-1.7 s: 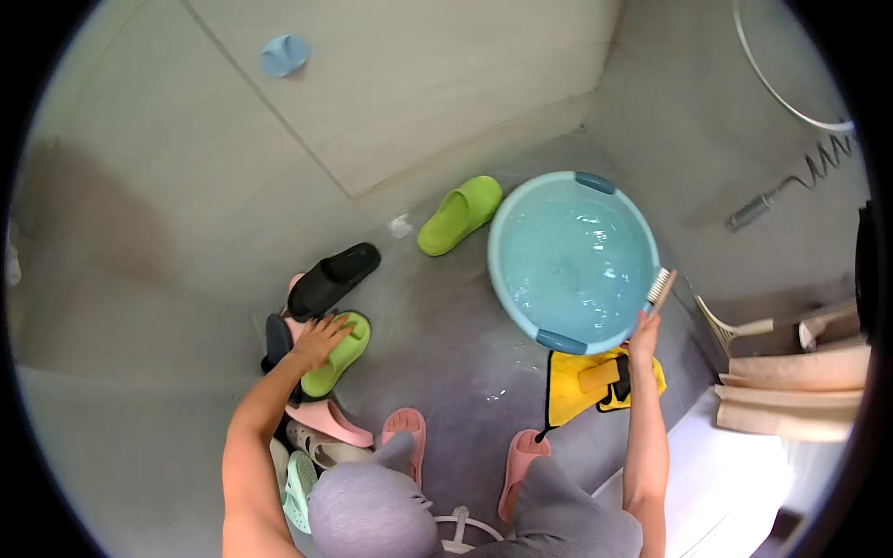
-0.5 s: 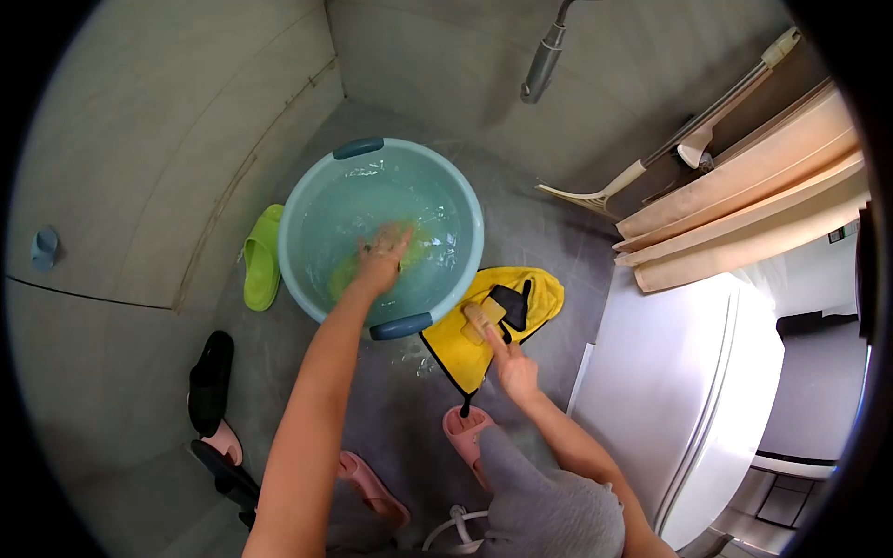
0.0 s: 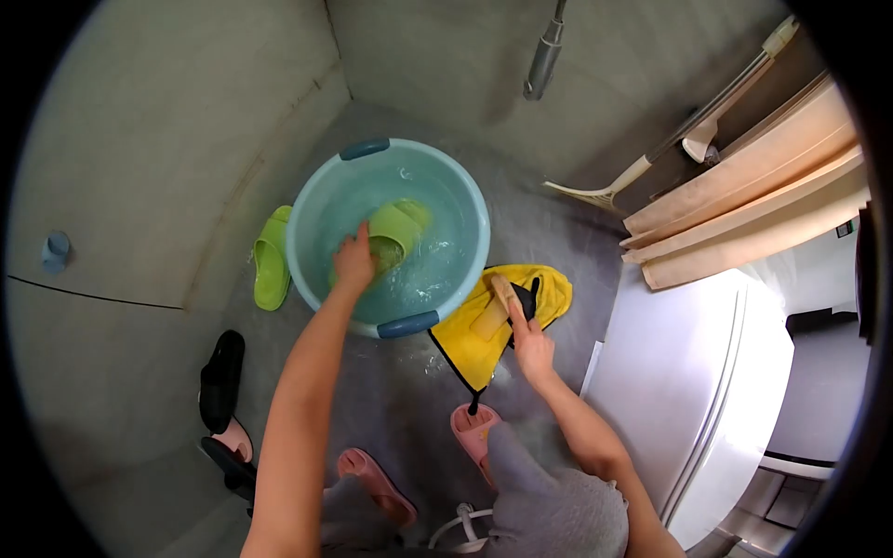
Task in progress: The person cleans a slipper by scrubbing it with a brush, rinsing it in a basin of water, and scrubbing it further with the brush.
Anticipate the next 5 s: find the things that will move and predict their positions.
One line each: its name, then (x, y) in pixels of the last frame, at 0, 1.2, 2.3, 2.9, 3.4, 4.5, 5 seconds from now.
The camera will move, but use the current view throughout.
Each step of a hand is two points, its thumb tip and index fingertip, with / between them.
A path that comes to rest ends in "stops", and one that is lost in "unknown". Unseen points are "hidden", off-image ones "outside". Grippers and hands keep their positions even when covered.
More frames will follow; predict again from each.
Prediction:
green slipper: (388, 237) (180, 295) (160, 461) (171, 429) (167, 432) (169, 500) (159, 466)
wooden scrub brush: (505, 297) (108, 522) (102, 503) outside outside hidden hidden
left hand: (375, 263)/(360, 223) (165, 351)/(121, 303) (158, 478)/(85, 453) (166, 463)/(139, 434) (158, 456)/(126, 428) (160, 510)/(122, 493) (163, 494)/(120, 465)

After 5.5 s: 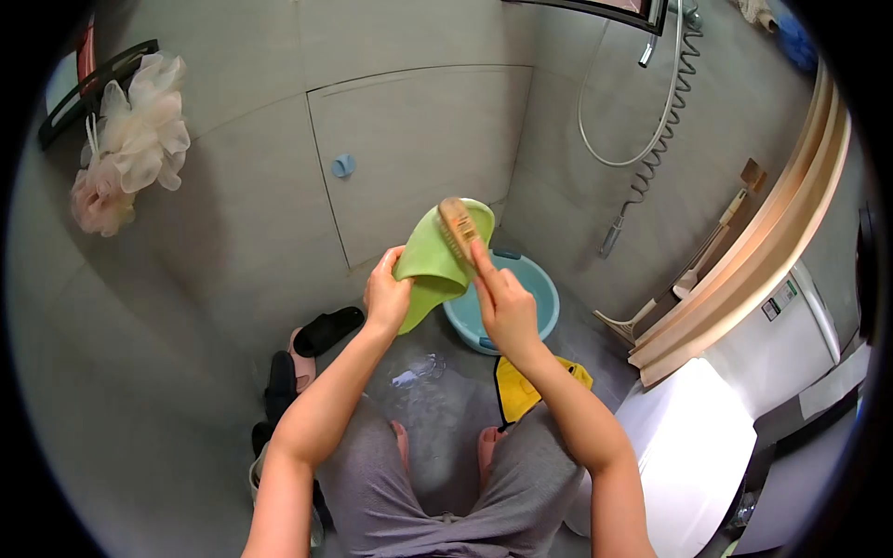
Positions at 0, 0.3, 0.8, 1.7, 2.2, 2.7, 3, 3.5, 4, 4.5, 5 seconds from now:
green slipper: (437, 259) (426, 259) (425, 257) (432, 261) (433, 264) (430, 270) (428, 277) (428, 288) (424, 293) (421, 289) (421, 256)
wooden scrub brush: (462, 233) (451, 242) (443, 240) (455, 243) (477, 230) (433, 268) (453, 256) (579, 335) (521, 388) (514, 396) (525, 257)
left hand: (410, 272)/(408, 252) (403, 268)/(402, 249) (405, 267)/(402, 247) (416, 262)/(412, 252) (413, 256)/(424, 260) (414, 258)/(430, 271) (415, 264)/(430, 277) (412, 277)/(420, 286) (412, 283)/(416, 291) (408, 281)/(415, 288) (407, 260)/(423, 260)
right hand: (479, 283)/(477, 244) (474, 288)/(473, 250) (468, 287)/(461, 250) (473, 297)/(471, 259) (486, 284)/(488, 244) (473, 304)/(468, 270) (477, 300)/(471, 265) (574, 351)/(584, 338) (529, 410)/(532, 388) (520, 406)/(523, 392) (549, 304)/(543, 267)

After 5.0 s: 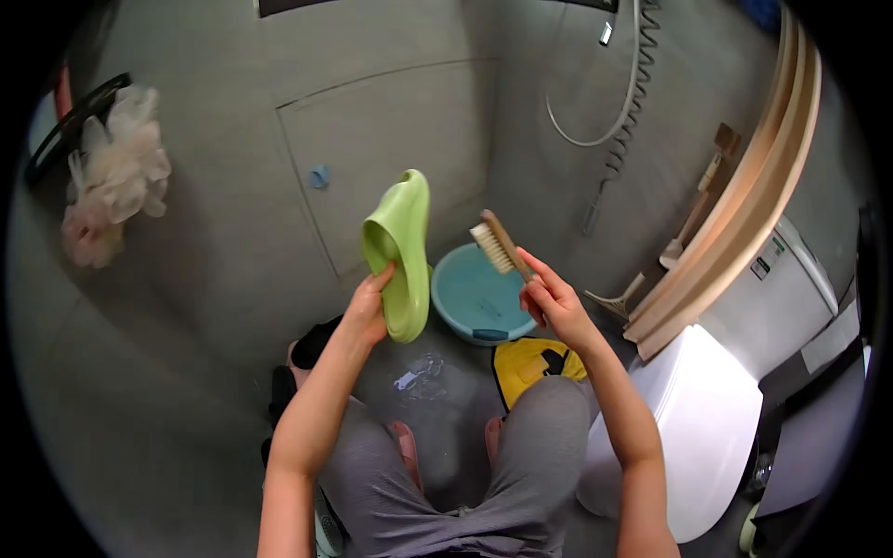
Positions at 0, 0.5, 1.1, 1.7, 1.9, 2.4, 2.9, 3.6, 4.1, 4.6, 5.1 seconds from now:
green slipper: (400, 255) (397, 270) (400, 268) (407, 260) (428, 263) (398, 255) (407, 259) (389, 252) (400, 267) (409, 269) (422, 271)
wooden scrub brush: (500, 244) (418, 254) (408, 293) (430, 261) (441, 262) (410, 267) (432, 247) (412, 253) (430, 252) (435, 252) (440, 258)
left hand: (387, 261)/(403, 260) (382, 264)/(400, 280) (390, 269)/(407, 277) (410, 287)/(401, 260) (440, 300)/(431, 266) (408, 286)/(398, 246) (416, 289)/(402, 248) (390, 259)/(385, 238) (399, 265)/(393, 251) (407, 267)/(401, 258) (424, 279)/(418, 261)
right hand: (529, 286)/(519, 251) (457, 297)/(434, 269) (449, 329)/(427, 302) (459, 291)/(447, 258) (448, 288)/(446, 257) (430, 303)/(419, 271) (450, 282)/(442, 243) (443, 291)/(432, 257) (459, 283)/(429, 256) (460, 277)/(431, 250) (452, 283)/(441, 253)

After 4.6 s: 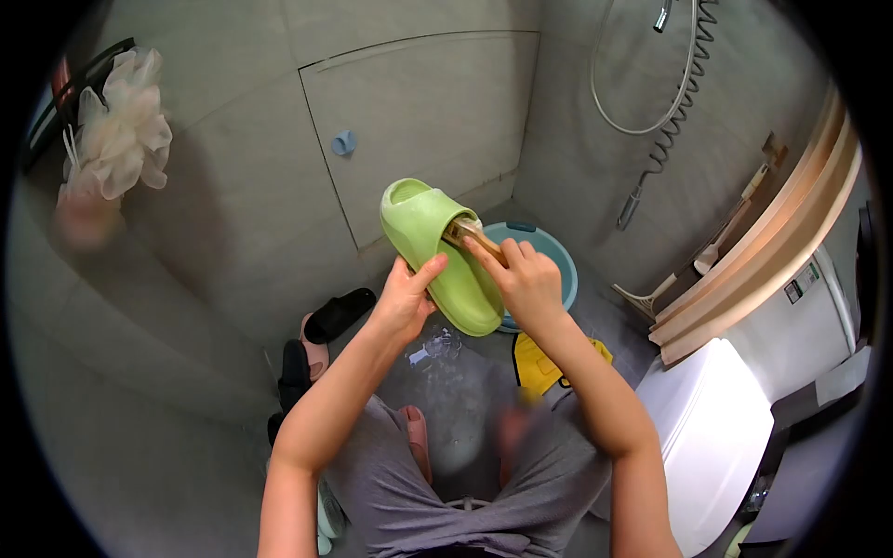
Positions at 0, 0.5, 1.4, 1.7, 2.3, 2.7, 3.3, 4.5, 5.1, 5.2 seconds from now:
green slipper: (441, 255) (456, 258) (421, 231) (414, 231) (401, 231) (391, 228) (379, 223) (471, 233) (461, 249) (447, 248)
wooden scrub brush: (473, 239) (478, 246) (456, 234) (460, 234) (460, 236) (436, 265) (432, 273) (552, 204) (549, 191) (511, 208)
left hand: (440, 254)/(432, 240) (459, 269)/(451, 246) (415, 233)/(419, 216) unknown
right hand: (499, 269)/(469, 236) (489, 275)/(480, 241) (483, 280)/(475, 242) (488, 282)/(480, 242) (484, 287)/(474, 250) (470, 311)/(457, 277) (480, 306)/(462, 273) (533, 238)/(530, 255) (557, 233)/(561, 214) (523, 255)/(545, 208)

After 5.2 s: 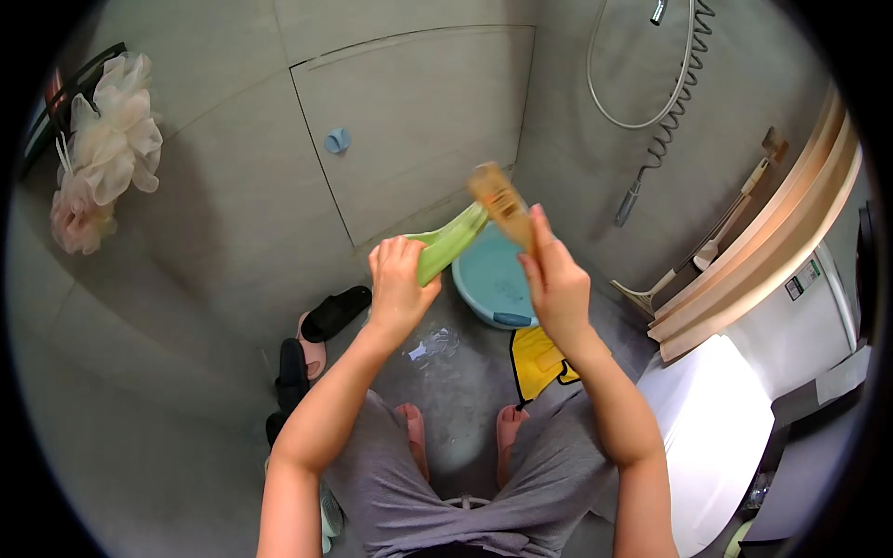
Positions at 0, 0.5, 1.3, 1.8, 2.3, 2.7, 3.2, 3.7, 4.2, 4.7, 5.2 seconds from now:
green slipper: (440, 247) (433, 245) (433, 277) (426, 276) (412, 292) (412, 292) (419, 292) (431, 273) (427, 256) (446, 295) (426, 267)
wooden scrub brush: (504, 206) (440, 262) (449, 248) (429, 278) (431, 272) (474, 226) (452, 247) (467, 234) (430, 258) (463, 225) (466, 243)
left hand: (434, 274)/(426, 250) (427, 278)/(414, 252) (415, 254)/(431, 252) (406, 246)/(416, 237) (345, 225)/(422, 259) (352, 229)/(422, 266) (440, 274)/(427, 248) (442, 275)/(433, 252) (428, 266)/(419, 248) (441, 270)/(432, 252) (425, 269)/(412, 250)
right hand: (517, 255)/(539, 206) (463, 308)/(467, 258) (471, 300)/(482, 247) (456, 331)/(451, 285) (462, 320)/(445, 282) (492, 279)/(486, 236) (482, 297)/(474, 255) (485, 283)/(485, 236) (466, 304)/(461, 257) (483, 275)/(480, 230) (486, 277)/(479, 255)

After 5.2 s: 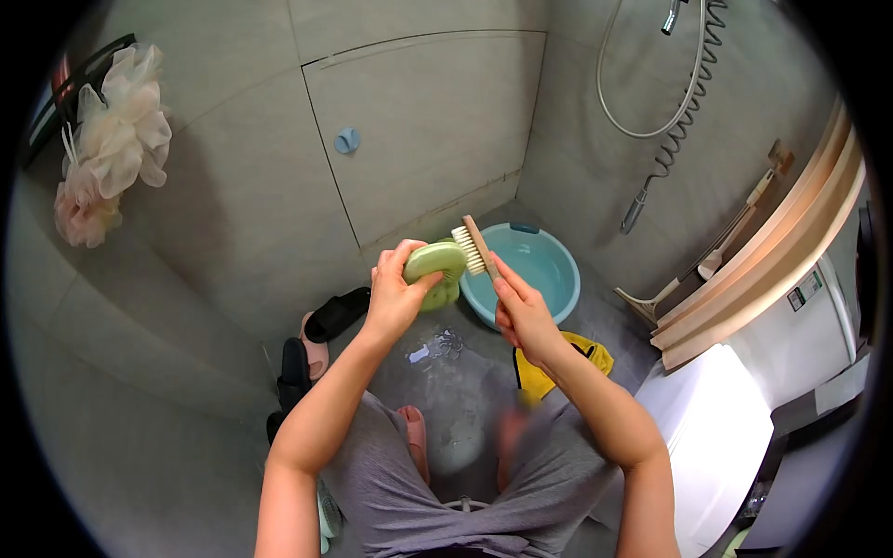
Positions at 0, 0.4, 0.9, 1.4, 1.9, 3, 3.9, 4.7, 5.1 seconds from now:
green slipper: (435, 271) (439, 265) (460, 235) (468, 235) (483, 242) (424, 238) (436, 254) (415, 248) (407, 254)
wooden scrub brush: (476, 248) (465, 244) (463, 237) (471, 229) (464, 230) (490, 213) (461, 236) (434, 258) (444, 257)
left hand: (434, 273)/(422, 254) (426, 277)/(425, 252) (426, 259)/(422, 241) (423, 255)/(415, 236) (419, 246)/(425, 234) (420, 258)/(415, 230) (453, 287)/(433, 237) (426, 282)/(407, 232) (423, 291)/(398, 234)
right hand: (496, 283)/(489, 260) (483, 289)/(486, 244) (480, 294)/(487, 245) (493, 287)/(491, 242) (485, 283)/(484, 238) (509, 266)/(513, 231) (476, 280)/(466, 244) (473, 303)/(453, 269) (483, 310)/(465, 273)

